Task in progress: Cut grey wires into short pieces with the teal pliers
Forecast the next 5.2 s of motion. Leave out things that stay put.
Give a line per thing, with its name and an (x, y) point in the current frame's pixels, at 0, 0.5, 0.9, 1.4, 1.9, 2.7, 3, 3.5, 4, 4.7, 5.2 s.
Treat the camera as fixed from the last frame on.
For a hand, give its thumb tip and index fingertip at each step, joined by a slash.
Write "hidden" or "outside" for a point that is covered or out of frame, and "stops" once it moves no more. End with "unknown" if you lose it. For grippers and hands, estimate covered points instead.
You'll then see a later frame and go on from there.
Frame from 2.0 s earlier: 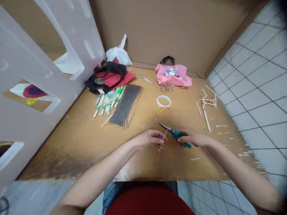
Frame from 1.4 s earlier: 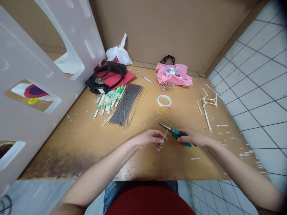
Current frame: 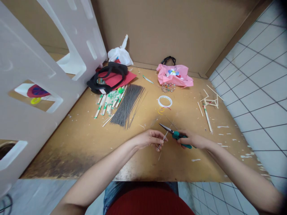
teal-handled pliers: (177, 135) (175, 135) (174, 136) (170, 146) (170, 149) (186, 138) (180, 135) (178, 135) stops
short white stick: (164, 139) (164, 139) (162, 133) (163, 128) (158, 125) (161, 135) (163, 136) (165, 140) stops
thin grey wire: (166, 134) (164, 140) (162, 135) (163, 129) (158, 125) (162, 128) (165, 131) (167, 136) stops
left hand: (165, 143)/(167, 141) (164, 143)/(166, 142) (164, 138)/(164, 137) (164, 135)/(163, 133) (161, 128)/(159, 128) (164, 137)/(163, 134) (165, 141)/(166, 139) (167, 145)/(167, 142) stops
right hand: (178, 142)/(176, 142) (179, 142)/(176, 141) (179, 143)/(177, 141) (176, 152)/(175, 149) (177, 156)/(175, 152) (188, 147)/(183, 144) (182, 143)/(179, 142) (179, 143)/(177, 144) stops

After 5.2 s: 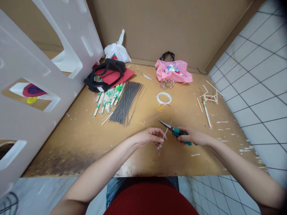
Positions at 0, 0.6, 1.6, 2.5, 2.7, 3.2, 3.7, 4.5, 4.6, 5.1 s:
teal-handled pliers: (176, 132) (175, 133) (185, 128) (189, 120) stops
short white stick: (164, 137) (163, 138) (161, 136) (154, 120) (156, 122) (159, 126) (165, 123) (174, 118) (174, 119) (169, 122)
short grey wire piece: (174, 122) (174, 122) (174, 122) (174, 121) (173, 123) (168, 117) (161, 115) hidden hidden hidden
left hand: (165, 142)/(166, 139) (165, 143)/(165, 140) (163, 140)/(163, 137) (157, 122)/(155, 120) (159, 124)/(157, 122) (164, 129)/(161, 127) (165, 130)/(163, 132) (161, 121)/(153, 117) (156, 118)/(151, 115) (133, 116)/(131, 113)
right hand: (178, 140)/(176, 139) (179, 141)/(178, 140) (187, 135)/(179, 131) (185, 131)/(186, 132) (185, 132)/(185, 133) (179, 122)/(178, 124) (162, 127)/(159, 127) (174, 118)/(172, 118) (174, 118)/(172, 118) (169, 121)/(167, 120)

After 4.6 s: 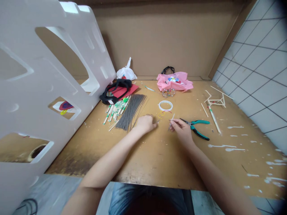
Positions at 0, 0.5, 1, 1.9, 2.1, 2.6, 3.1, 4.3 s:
short white stick: (171, 122) (167, 126) (166, 126) (163, 128) (162, 129) (162, 130) hidden hidden
thin grey wire: hidden hidden (138, 109) (141, 96) (139, 101) (150, 113) (149, 104) (159, 111)
left hand: (155, 123)/(151, 121) (135, 123)/(134, 120) (133, 122)/(134, 119) (139, 117)/(140, 117) (141, 118)/(141, 119) (153, 125)/(151, 126) (155, 125)/(154, 127) (165, 125)/(164, 126)
right hand: (171, 121)/(170, 121) (166, 124)/(166, 124) (165, 125)/(166, 125) (162, 125)/(163, 126) (160, 127)/(160, 127) (160, 127)/(162, 130) (160, 132)/(160, 133) (165, 129)/(163, 130)

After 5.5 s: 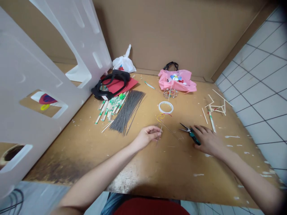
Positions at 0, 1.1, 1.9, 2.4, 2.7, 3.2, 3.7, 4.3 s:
teal-handled pliers: (192, 133) hidden (172, 139) stops
short white stick: (160, 134) (159, 139) (156, 147) stops
thin grey wire: (166, 110) (164, 127) (162, 134) stops
left hand: (163, 134)/(161, 132) (162, 139)/(162, 138) stops

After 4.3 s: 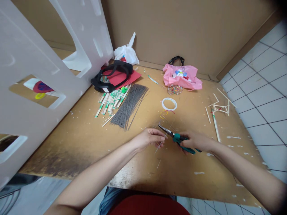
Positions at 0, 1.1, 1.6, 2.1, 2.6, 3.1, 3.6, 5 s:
teal-handled pliers: (177, 137) (175, 145) (171, 151) (169, 152) (175, 151) (183, 134) (179, 137) (176, 137)
short white stick: (161, 143) (160, 128) (163, 132) (163, 136) (160, 134) (158, 132) (161, 144) (161, 145)
thin grey wire: (166, 134) (159, 135) (164, 130) (164, 133) (155, 110) (158, 118) (164, 136) (165, 136)
left hand: (167, 139)/(166, 138) (164, 130)/(161, 128) (166, 133)/(164, 132) (166, 135)/(165, 132) (150, 120)/(151, 120) (160, 129)/(159, 126) (166, 140)/(166, 138) (166, 141)/(168, 140)
right hand: (182, 146)/(180, 147) (182, 153)/(180, 150) (178, 159)/(176, 155) (176, 161)/(176, 157) (183, 159)/(182, 156) (186, 145)/(178, 139) (181, 145)/(176, 144) (180, 146)/(177, 147)

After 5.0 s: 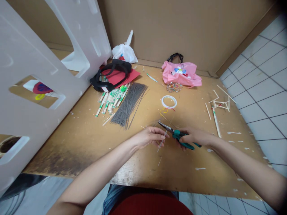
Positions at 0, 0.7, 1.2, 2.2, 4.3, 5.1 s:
teal-handled pliers: (177, 134) (176, 134) (175, 136) (174, 146) hidden (179, 133)
short white stick: (161, 142) (162, 142) (162, 142) (162, 131) (164, 134) (164, 142)
thin grey wire: (165, 133) (165, 133) (162, 142) (162, 133) (165, 127) (167, 134)
left hand: (166, 138)/(168, 137) (167, 139)/(168, 137) (167, 141)/(167, 140) (166, 132)/(165, 130) (166, 136)/(166, 133) (169, 142)/(170, 138)
right hand: (181, 142)/(178, 143) (181, 144)/(180, 142) (179, 145)/(178, 142) (181, 153)/(179, 150) unknown

